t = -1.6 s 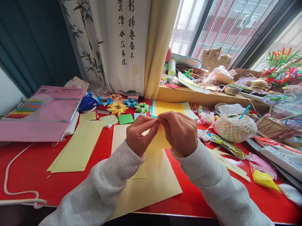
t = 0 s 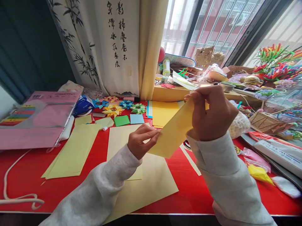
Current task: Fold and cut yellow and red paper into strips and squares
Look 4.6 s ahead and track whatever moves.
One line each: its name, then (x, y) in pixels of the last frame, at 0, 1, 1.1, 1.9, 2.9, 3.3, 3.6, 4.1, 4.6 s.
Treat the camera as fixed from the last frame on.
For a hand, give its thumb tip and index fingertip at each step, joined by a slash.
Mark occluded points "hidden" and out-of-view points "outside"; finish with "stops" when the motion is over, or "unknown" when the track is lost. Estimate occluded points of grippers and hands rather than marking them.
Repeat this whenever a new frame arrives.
creased pale yellow paper sheet: (174, 132) (196, 123) (198, 122) (152, 165) (152, 180) (151, 180) (150, 180) (149, 177) (148, 166)
left hand: (158, 136)/(164, 134) (150, 132)/(153, 131) (151, 132)/(154, 131) (154, 129)/(155, 133) (156, 151)/(151, 144) (156, 152)/(151, 145) (156, 152)/(151, 149) (154, 135)/(155, 137) (151, 130)/(152, 130)

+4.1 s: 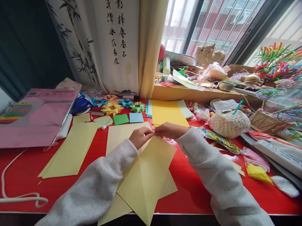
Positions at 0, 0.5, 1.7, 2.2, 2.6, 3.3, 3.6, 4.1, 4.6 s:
creased pale yellow paper sheet: (148, 176) (148, 165) (172, 125) (184, 108) (163, 134) (162, 131) (168, 128) (173, 132) (186, 124)
left hand: (154, 134)/(155, 136) (151, 128)/(152, 129) (150, 131)/(151, 132) (144, 121)/(146, 119) (155, 127)/(159, 123) (155, 130)/(157, 132) (157, 132)/(159, 134) (159, 137)/(163, 137) (159, 138)/(163, 138)
right hand: (157, 134)/(158, 138) (150, 126)/(152, 128) (190, 95)/(189, 97) (206, 90)/(203, 91) (158, 120)/(161, 122) (163, 113)/(162, 118) (172, 108)/(171, 112) (192, 97)/(189, 101) (215, 84)/(212, 89)

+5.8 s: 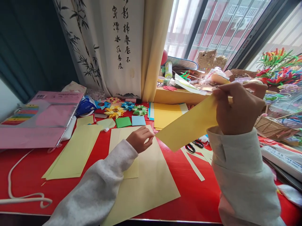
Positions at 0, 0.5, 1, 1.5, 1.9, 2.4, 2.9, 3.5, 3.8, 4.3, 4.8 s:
creased pale yellow paper sheet: (188, 125) (177, 146) (161, 151) (155, 172) (150, 167) (156, 154) (164, 143) (177, 134) (194, 122) (177, 126) (162, 126)
left hand: (152, 137)/(152, 140) (159, 135)/(163, 143) (152, 145)/(162, 147) (153, 135)/(160, 136) (152, 127)/(155, 128) (156, 133)/(158, 137) (158, 135)/(162, 137) (158, 138)/(162, 140) (155, 138)/(158, 140) (159, 136)/(158, 125) (150, 124)/(153, 127)
right hand: (222, 89)/(220, 92) (193, 100)/(192, 106) (158, 120)/(161, 123) (155, 121)/(157, 124) (150, 123)/(153, 126) (162, 114)/(164, 118) (175, 106)/(175, 111) (196, 97)/(195, 99) (227, 90)/(224, 89) (191, 102)/(191, 104) (188, 106)/(182, 110)

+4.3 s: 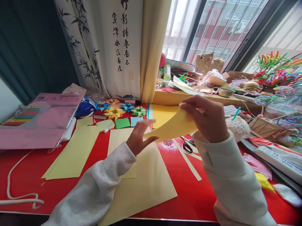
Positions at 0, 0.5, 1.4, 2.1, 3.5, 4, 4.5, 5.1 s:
creased pale yellow paper sheet: (173, 127) (159, 127) (161, 137) (160, 188) (161, 150) (165, 181) (156, 198) (150, 195)
left hand: (156, 136)/(156, 126) (148, 125)/(151, 128) (155, 132)/(156, 124) (132, 156)/(133, 155) (168, 191)/(176, 179) (149, 147)/(149, 148) (144, 161)/(144, 161) (149, 161)/(148, 161)
right hand: (185, 104)/(185, 106) (183, 108)/(178, 112) (152, 121)/(167, 126) (170, 146)/(174, 147) (178, 135)/(169, 136) (172, 146)/(169, 139) (152, 163)/(149, 155) (148, 164)/(150, 164)

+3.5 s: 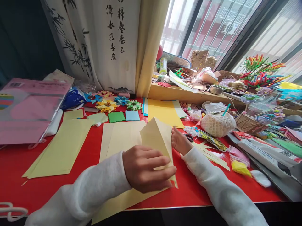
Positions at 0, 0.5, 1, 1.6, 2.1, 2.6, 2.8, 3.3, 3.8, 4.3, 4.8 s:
creased pale yellow paper sheet: (158, 143) (161, 173) (152, 189) (147, 187) (145, 185) (142, 185) (143, 184) (144, 184) (146, 184) (156, 186) (158, 183)
left hand: (167, 181)/(175, 170) (146, 140)/(146, 142) (140, 155)/(140, 155) (145, 154)/(144, 155) (145, 148)/(144, 151) (147, 145)/(147, 148) (148, 144)/(147, 147) (148, 145)/(147, 148) (146, 144)/(146, 147) (138, 141)/(139, 134) (137, 141)/(137, 135)
right hand: (174, 129)/(165, 130) (168, 139)/(165, 133) (148, 156)/(145, 148) (144, 157)/(146, 157) (146, 153)/(148, 154) (147, 150)/(150, 152) (147, 149)/(149, 151) (147, 149)/(149, 151) (148, 149)/(147, 149) (151, 154)/(151, 155) (152, 147)/(150, 149)

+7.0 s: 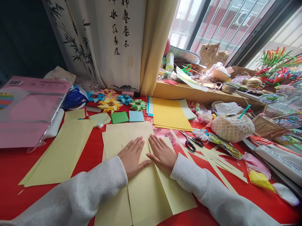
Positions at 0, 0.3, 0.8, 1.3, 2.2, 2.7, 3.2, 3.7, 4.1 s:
creased pale yellow paper sheet: (158, 182) (156, 181) (155, 182) (155, 182) (155, 181) (154, 182) (154, 180) (148, 173) (153, 179)
smaller flat pale yellow paper sheet: (113, 144) (118, 169) (114, 170) (112, 177) (110, 144) stops
left hand: (150, 162)/(145, 141) (137, 144)/(130, 132) (125, 161)/(131, 134) (141, 152)/(142, 135) (148, 165)/(146, 144) (148, 166)/(147, 144) (147, 166)/(147, 144) (145, 166)/(145, 145) (150, 170)/(148, 147)
right hand: (148, 156)/(149, 138) (153, 154)/(151, 139) (154, 164)/(152, 142) (152, 156)/(150, 141) unknown

